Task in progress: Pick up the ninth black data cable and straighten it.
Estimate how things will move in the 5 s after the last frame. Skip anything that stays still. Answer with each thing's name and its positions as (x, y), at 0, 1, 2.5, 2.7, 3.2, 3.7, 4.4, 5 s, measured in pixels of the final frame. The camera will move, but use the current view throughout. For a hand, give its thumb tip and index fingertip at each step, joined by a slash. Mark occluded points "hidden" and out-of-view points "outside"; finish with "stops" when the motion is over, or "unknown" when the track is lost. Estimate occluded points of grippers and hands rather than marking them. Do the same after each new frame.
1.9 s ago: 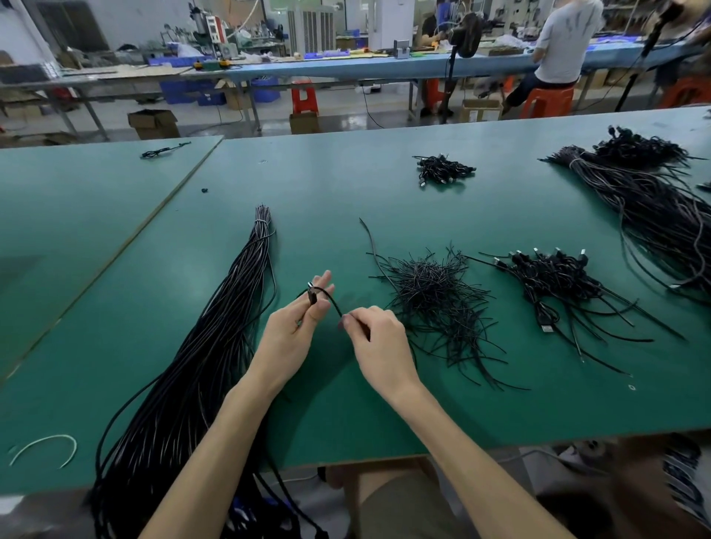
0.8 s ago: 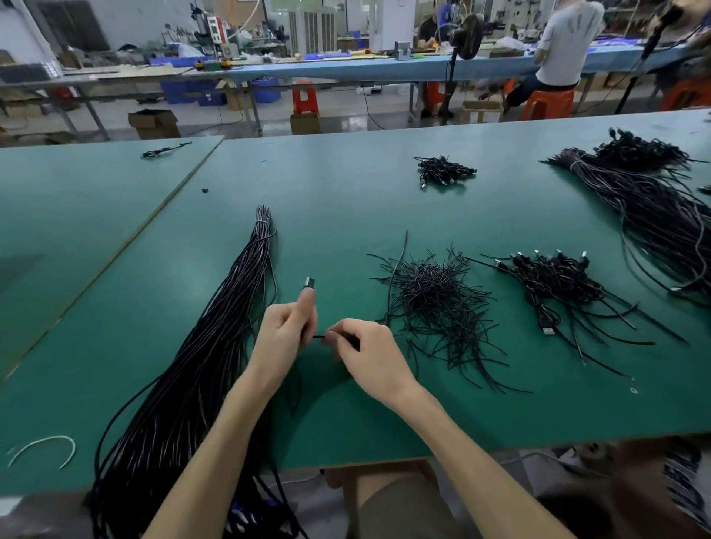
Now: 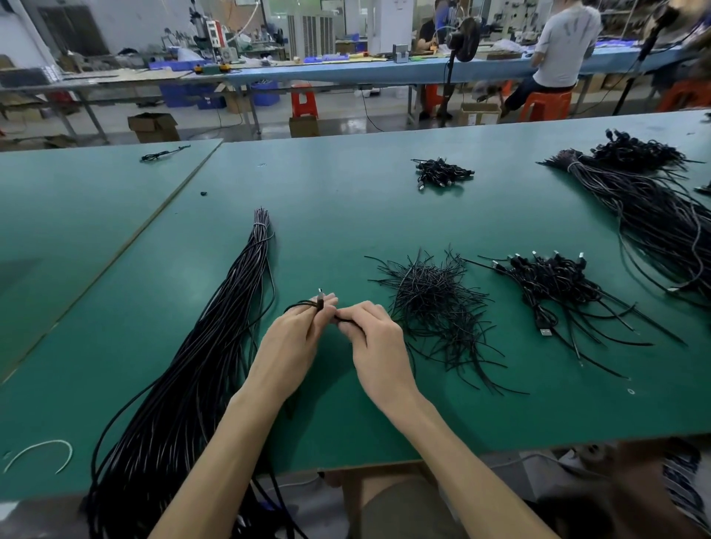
black USB data cable: (318, 306) (320, 307) (290, 312) (318, 307) (330, 316) (313, 306) (311, 304) (272, 306)
left hand: (331, 309)/(337, 301) (327, 307)/(310, 354) (272, 278)/(262, 326) (330, 311)/(309, 356) (342, 326)/(334, 335) (327, 308)/(330, 321) (323, 291)/(348, 301) (246, 279)/(260, 280)
right hand: (347, 321)/(334, 313) (346, 344)/(334, 343) (320, 336)/(328, 344) (346, 350)/(333, 339) (352, 319)/(347, 320) (339, 321)/(330, 314) (324, 330)/(327, 343) (362, 307)/(355, 329)

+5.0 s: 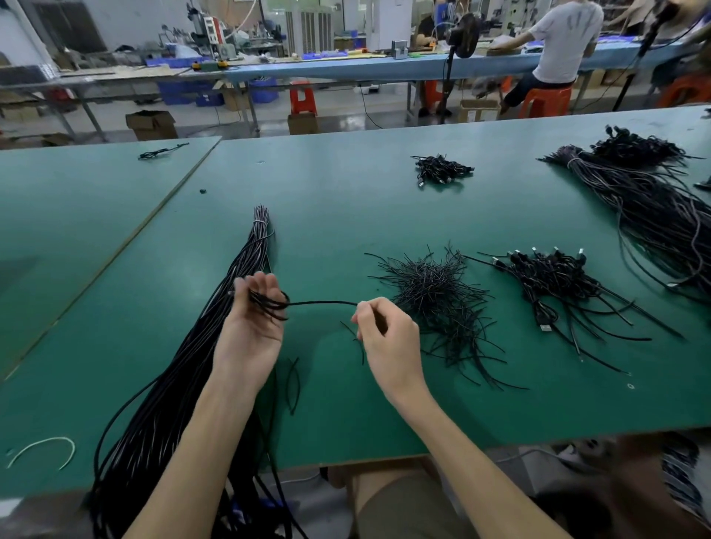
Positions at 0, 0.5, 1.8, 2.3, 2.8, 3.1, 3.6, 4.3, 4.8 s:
black USB data cable: (272, 303) (304, 305) (324, 308) (332, 311) (326, 309) (309, 298) (321, 303) stops
left hand: (246, 276)/(260, 277) (271, 274)/(277, 305) (297, 283)/(309, 319) (308, 292)/(317, 323) (308, 303)/(318, 320) (293, 296)/(303, 307) (307, 302)/(315, 310) (314, 307)/(321, 324) (316, 309)/(326, 307)
right hand: (363, 303)/(355, 326) (320, 326)/(314, 314) (334, 325)/(337, 323) (345, 319)/(343, 316) (353, 305)/(350, 300) (325, 323)/(348, 290) (317, 343)/(346, 286) (350, 337)/(338, 289) (343, 326)/(336, 293)

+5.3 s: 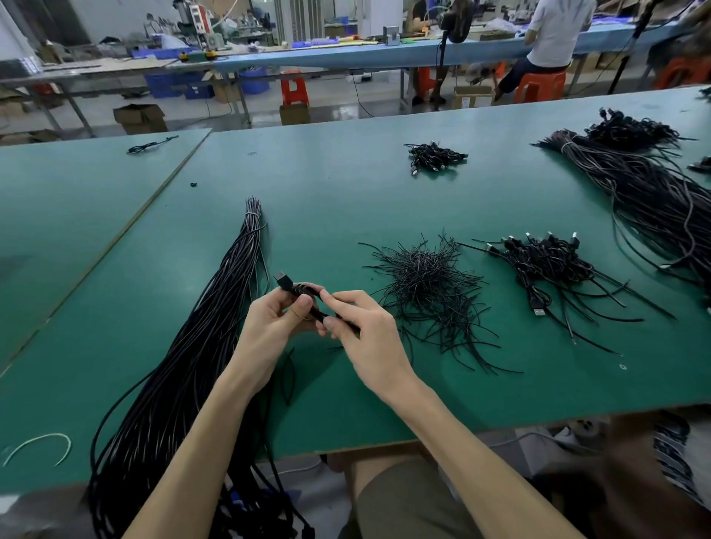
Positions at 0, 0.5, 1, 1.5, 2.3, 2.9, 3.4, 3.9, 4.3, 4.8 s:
black USB data cable: (311, 296) (314, 297) (315, 297) (313, 297) (342, 282) (382, 270) (374, 273) (363, 279) (354, 284) (345, 286)
black twist tie: hidden hidden hidden hidden hidden hidden (348, 288) (363, 295) (361, 296) (354, 298)
left hand: (309, 297)/(318, 293) (317, 299)/(322, 298) (322, 299)/(321, 305) (320, 300)/(318, 311) (328, 305)/(336, 296) (374, 316)/(369, 315) (333, 297)/(339, 303) (356, 296)/(348, 288) (357, 296)/(348, 282) (352, 300)/(362, 288)
right hand: (333, 319)/(326, 290) (322, 321)/(329, 288) (331, 317)/(321, 313) (325, 315)/(329, 323) (355, 296)/(342, 307) (389, 284)/(372, 299) (382, 285)/(366, 297) (375, 292)/(362, 303) (370, 296)/(360, 303) (363, 298)/(352, 294)

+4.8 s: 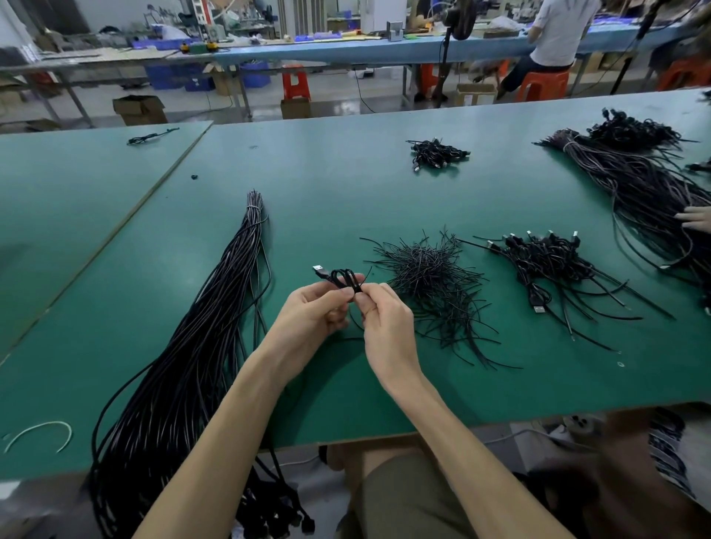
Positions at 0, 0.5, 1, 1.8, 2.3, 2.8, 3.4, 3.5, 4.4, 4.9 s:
black USB data cable: (347, 280) (350, 279) (349, 279) (350, 277) (354, 278) (355, 279) (351, 282) (349, 281) (361, 280) (359, 281)
left hand: (354, 294)/(364, 283) (351, 291)/(356, 298) (351, 289)/(356, 295) (356, 287)/(366, 298) (350, 296)/(357, 300) (358, 293)/(360, 304) (351, 292)/(354, 307) (349, 292)/(352, 307) (352, 295)/(349, 291) (357, 300)/(356, 297)
right hand: (365, 292)/(354, 288) (359, 293)/(371, 285) (357, 292)/(360, 279) (368, 288)/(360, 283) (368, 287)/(364, 290) (373, 288)/(365, 294) (366, 291)/(361, 296) (363, 292)/(359, 298) (371, 286)/(365, 298) (371, 289)/(367, 300)

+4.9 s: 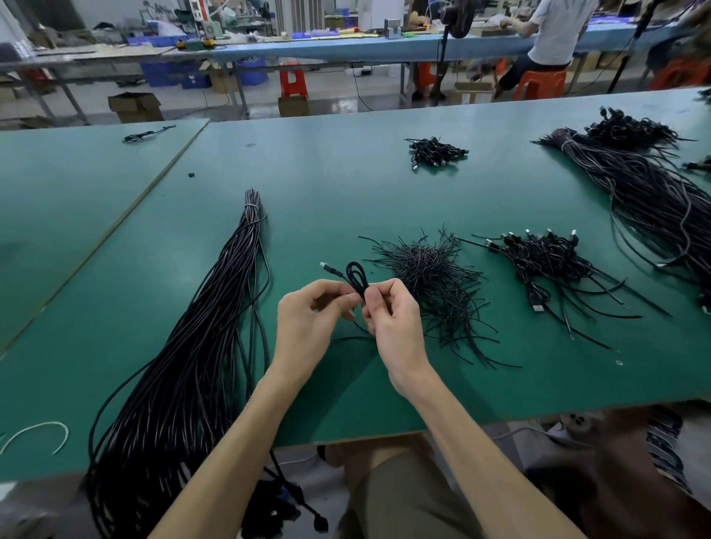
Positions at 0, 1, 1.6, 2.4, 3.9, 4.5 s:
black USB data cable: (358, 280) (355, 283) (351, 277) (362, 309) (352, 285) (353, 285)
black twist tie: (361, 297) (355, 290) (348, 283) (358, 308) (349, 288) (348, 288)
left hand: (355, 299)/(355, 296) (352, 290)/(354, 305) (343, 279)/(343, 301) (353, 305)/(342, 325) (342, 282)/(339, 297) (343, 281)/(338, 304)
right hand: (369, 288)/(366, 299) (363, 291)/(362, 285) (359, 287)/(369, 285) (394, 272)/(359, 279) (340, 295)/(354, 287) (343, 298)/(348, 290)

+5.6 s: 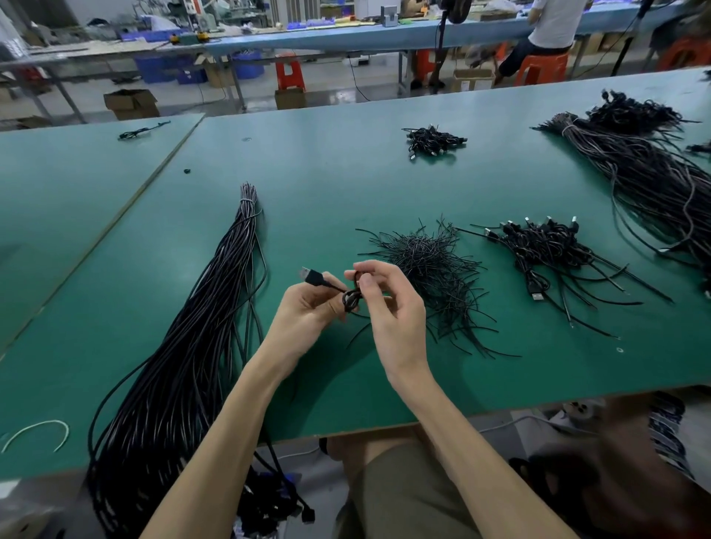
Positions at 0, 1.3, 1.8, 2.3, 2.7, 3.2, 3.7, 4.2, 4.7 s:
black USB data cable: (352, 297) (356, 299) (355, 297) (339, 290) (326, 291) (335, 281) (342, 279) (340, 284) (337, 283)
black twist tie: (349, 298) (352, 293) (350, 290) (337, 285) (322, 280) (332, 282) stops
left hand: (352, 297)/(352, 304) (336, 290)/(342, 293) (344, 283)/(341, 308) (334, 278)/(327, 302) (315, 274)/(316, 291) (325, 277)/(324, 296) (335, 280)/(336, 298) (333, 281)/(345, 287) (335, 280)/(337, 287)
right hand: (366, 276)/(356, 271) (360, 279)/(356, 293) (360, 289)/(353, 286) (347, 293)/(337, 278) (346, 298)/(326, 280) (331, 304)/(336, 299) (342, 299)/(350, 285) (341, 301)/(348, 292) (333, 302)/(343, 293)

